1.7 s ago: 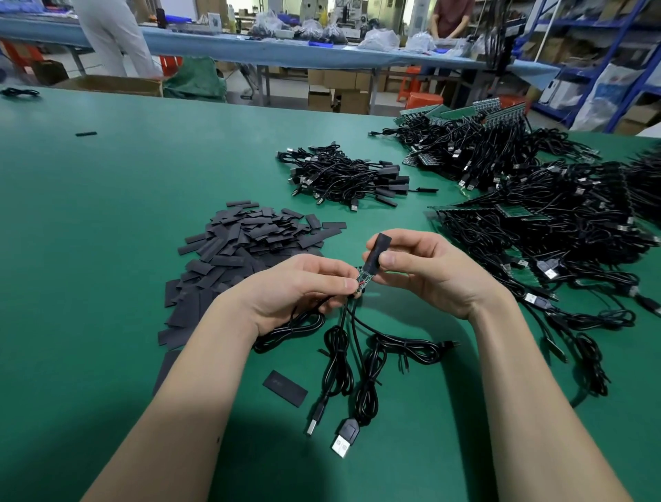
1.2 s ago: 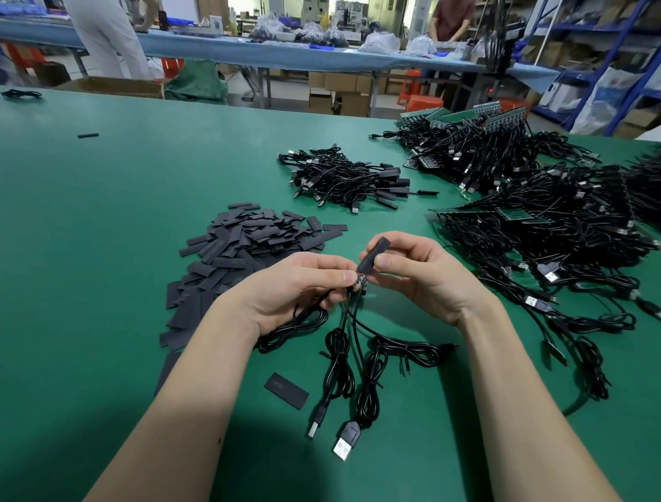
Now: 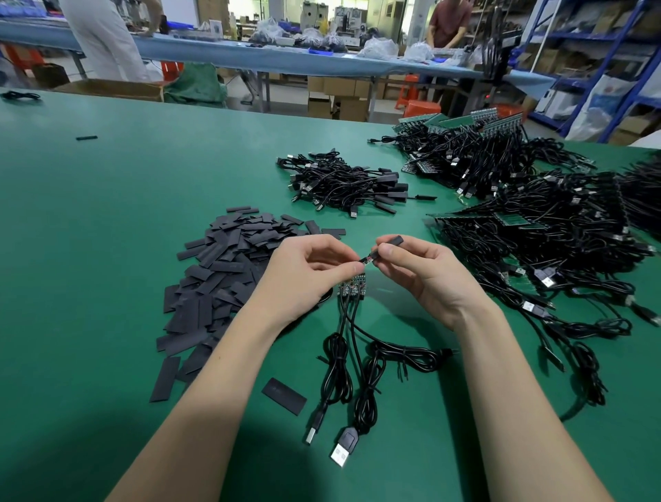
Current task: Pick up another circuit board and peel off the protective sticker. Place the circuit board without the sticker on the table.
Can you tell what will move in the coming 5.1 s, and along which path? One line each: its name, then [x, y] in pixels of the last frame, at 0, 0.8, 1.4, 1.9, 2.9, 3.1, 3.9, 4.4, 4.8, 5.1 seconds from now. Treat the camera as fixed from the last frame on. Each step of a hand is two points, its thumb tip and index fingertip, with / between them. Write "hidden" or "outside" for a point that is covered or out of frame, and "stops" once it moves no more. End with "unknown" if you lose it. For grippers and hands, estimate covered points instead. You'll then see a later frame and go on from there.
black USB cable with circuit board: [315, 303] [323, 298] [313, 310] [310, 310] [312, 306] [311, 304] [311, 303] [319, 304] [353, 259] [332, 217]
flat black sleeve: [387, 247] [377, 250] [373, 253] [370, 255] [360, 241] [358, 240] [358, 240] [376, 233] [395, 238] hidden
left hand: [363, 270]/[358, 263] [362, 269]/[358, 264] [356, 274]/[353, 262] [355, 272]/[353, 263] [347, 263]/[344, 257] [345, 262]/[342, 256] [347, 264]/[342, 257] [354, 269]/[346, 255] [347, 268]/[353, 256] [353, 212]/[358, 205]
right hand: [384, 252]/[376, 243] [372, 255]/[365, 247] [369, 256]/[362, 250] [364, 263]/[357, 256] [356, 240]/[359, 216] [355, 239]/[357, 220] [355, 241]/[358, 222] [374, 229]/[382, 207] [401, 228]/[406, 221] [412, 233]/[407, 231]

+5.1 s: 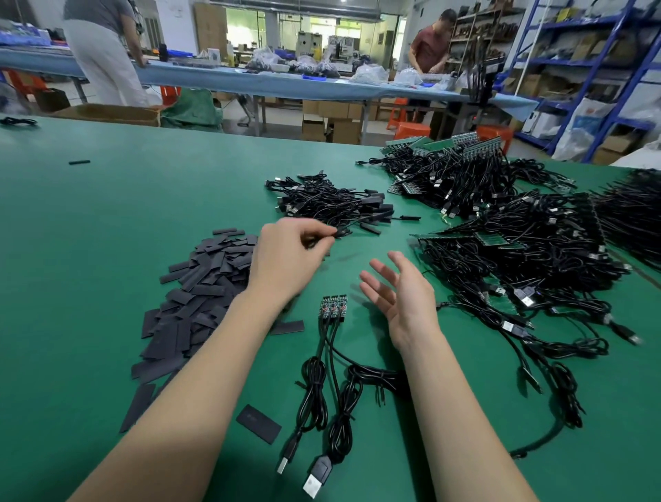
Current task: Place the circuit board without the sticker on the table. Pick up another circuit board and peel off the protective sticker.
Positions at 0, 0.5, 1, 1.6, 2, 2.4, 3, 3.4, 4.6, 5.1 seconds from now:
black USB cable with circuit board: [346, 402] [346, 402] [344, 405] [346, 404] [345, 406] [347, 389] stops
black USB cable with circuit board: [379, 378] [379, 378] [379, 379] [380, 378] [379, 378] [379, 363] stops
flat black sleeve: hidden hidden hidden hidden hidden hidden hidden [314, 254] [361, 256] [365, 248]
left hand: [332, 235]/[337, 229] [343, 252]/[340, 242] [322, 287]/[323, 283] [328, 280]/[340, 277] [331, 276]/[344, 275] [327, 272]/[322, 253] [340, 285]/[336, 279] [339, 287]/[338, 285] [346, 289]/[343, 276] [347, 289]/[344, 273]
right hand: [392, 255]/[387, 252] [368, 262]/[360, 263] [332, 300]/[345, 303] [330, 286]/[326, 281] [332, 285]/[325, 280] [345, 267]/[356, 261] [363, 244]/[356, 259] [322, 260]/[310, 250] [359, 253]/[360, 249] [364, 251]/[357, 239]

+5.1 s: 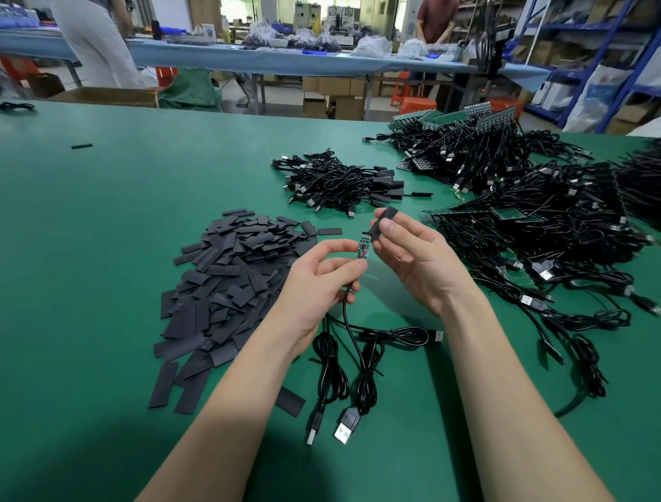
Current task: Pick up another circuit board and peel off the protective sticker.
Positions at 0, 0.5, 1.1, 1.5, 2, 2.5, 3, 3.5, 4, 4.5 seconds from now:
black USB cable with circuit board: [369, 362] [368, 363] [364, 365] [359, 366] [360, 365] [357, 363] [357, 360] [356, 361] [348, 355] [348, 356]
flat black sleeve: [383, 223] [387, 222] [385, 243] [377, 250] [382, 251] [378, 246] [376, 244] [368, 246] stops
left hand: [365, 265]/[361, 249] [368, 270]/[360, 253] [371, 293]/[365, 268] [364, 283]/[360, 260] [370, 286]/[364, 264] [367, 275]/[359, 258] [355, 266]/[349, 262] [352, 267]/[340, 261] stops
right hand: [382, 226]/[375, 214] [386, 226]/[380, 214] [386, 244]/[372, 236] [375, 256]/[372, 240] [381, 260]/[373, 246] [371, 253]/[369, 240] [370, 254]/[370, 238] [363, 258]/[360, 243] [365, 253]/[363, 238] [363, 255]/[357, 241]

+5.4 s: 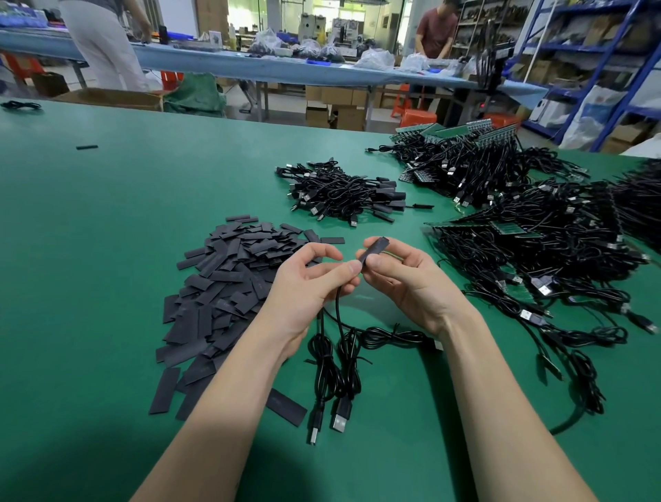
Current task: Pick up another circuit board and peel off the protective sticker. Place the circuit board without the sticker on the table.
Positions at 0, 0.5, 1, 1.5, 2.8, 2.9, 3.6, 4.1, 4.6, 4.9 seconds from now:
black USB cable with circuit board: [349, 358] [354, 357] [357, 356] [358, 357] [367, 345] [366, 345] [388, 298] [335, 216] stops
black USB cable with circuit board: [324, 366] [324, 366] [324, 366] [324, 366] [324, 366] [324, 366] [335, 362] [335, 361] [336, 362] [347, 360]
black USB cable with circuit board: [398, 338] [398, 338] [398, 338] [398, 338] [398, 338] [398, 338] [393, 346] [389, 341] [379, 341] [389, 348]
flat black sleeve: [373, 252] [370, 247] [368, 246] [371, 248] [373, 243] [373, 242] [323, 229] [363, 229] [405, 229] [405, 229]
left hand: [359, 267]/[343, 256] [357, 265]/[347, 259] [359, 259]/[358, 230] [369, 260]/[372, 227] [361, 263]/[361, 254] [362, 264]/[360, 259] [325, 239]/[329, 243] [315, 248]/[319, 249] [303, 252]/[307, 252] [332, 252]/[330, 254]
right hand: [366, 260]/[362, 243] [374, 245]/[370, 223] [372, 243]/[367, 224] [376, 239]/[369, 222] [382, 232]/[378, 211] [382, 232]/[379, 209] [351, 268]/[344, 275] [361, 155]/[374, 163] [313, 275]/[323, 279] [338, 261]/[339, 255]

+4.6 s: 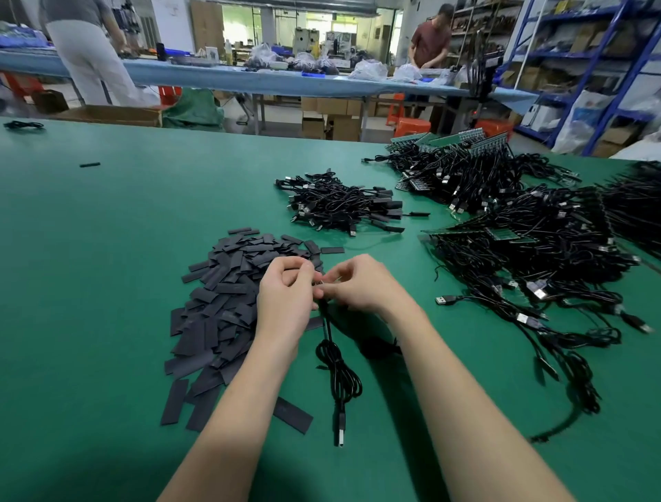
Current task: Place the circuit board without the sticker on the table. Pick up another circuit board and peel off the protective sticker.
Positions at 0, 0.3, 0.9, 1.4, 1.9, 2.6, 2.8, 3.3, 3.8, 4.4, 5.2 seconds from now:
black USB cable with circuit board: [339, 370] [351, 367] [356, 376] [362, 382] [360, 383] [350, 382] [359, 358] [354, 370] stops
black USB cable with circuit board: [380, 348] [390, 355] [396, 364] [398, 370] [386, 350] stops
flat black sleeve: hidden hidden hidden hidden hidden hidden hidden hidden hidden [293, 270] [369, 225]
left hand: [305, 263]/[309, 263] [333, 262]/[330, 264] [342, 268]/[349, 265] [347, 275]/[359, 271] [336, 278]/[323, 254] [336, 269]/[335, 266] [351, 270]/[355, 269] [359, 290]/[360, 285] [362, 297]/[366, 286] stops
right hand: [314, 285]/[324, 289] [339, 271]/[339, 265] [346, 262]/[340, 263] [347, 266]/[342, 270] [360, 262]/[356, 267] [334, 305]/[341, 293] [358, 271]/[364, 260] [343, 235]/[338, 241] [314, 253]/[305, 257] [297, 265]/[294, 262] [362, 219]/[378, 225]

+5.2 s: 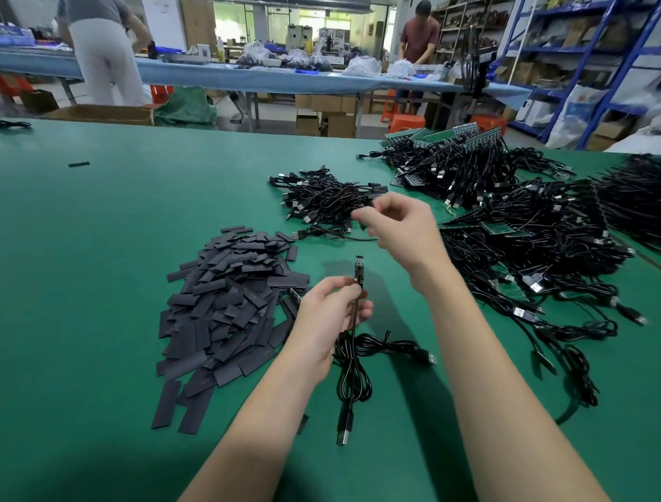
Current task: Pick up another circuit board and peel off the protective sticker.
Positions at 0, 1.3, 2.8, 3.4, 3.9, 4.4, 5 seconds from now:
black USB cable with circuit board: [352, 368] [346, 379] [342, 380] [343, 381] [348, 356] [348, 353] [346, 350]
flat black sleeve: [364, 220] [382, 247] [377, 268] [369, 271] [381, 255] [369, 256] [365, 253]
left hand: [359, 291]/[361, 284] [363, 289]/[369, 292] [365, 291]/[367, 293] [362, 293]/[366, 296] [365, 281]/[358, 278] [361, 277]/[355, 273] [358, 275]/[352, 271]
right hand: [356, 214]/[372, 220] [378, 250]/[371, 245] [372, 274]/[368, 265] [364, 279]/[360, 271] [376, 262]/[372, 256] [366, 260]/[360, 245] [365, 251]/[360, 230]

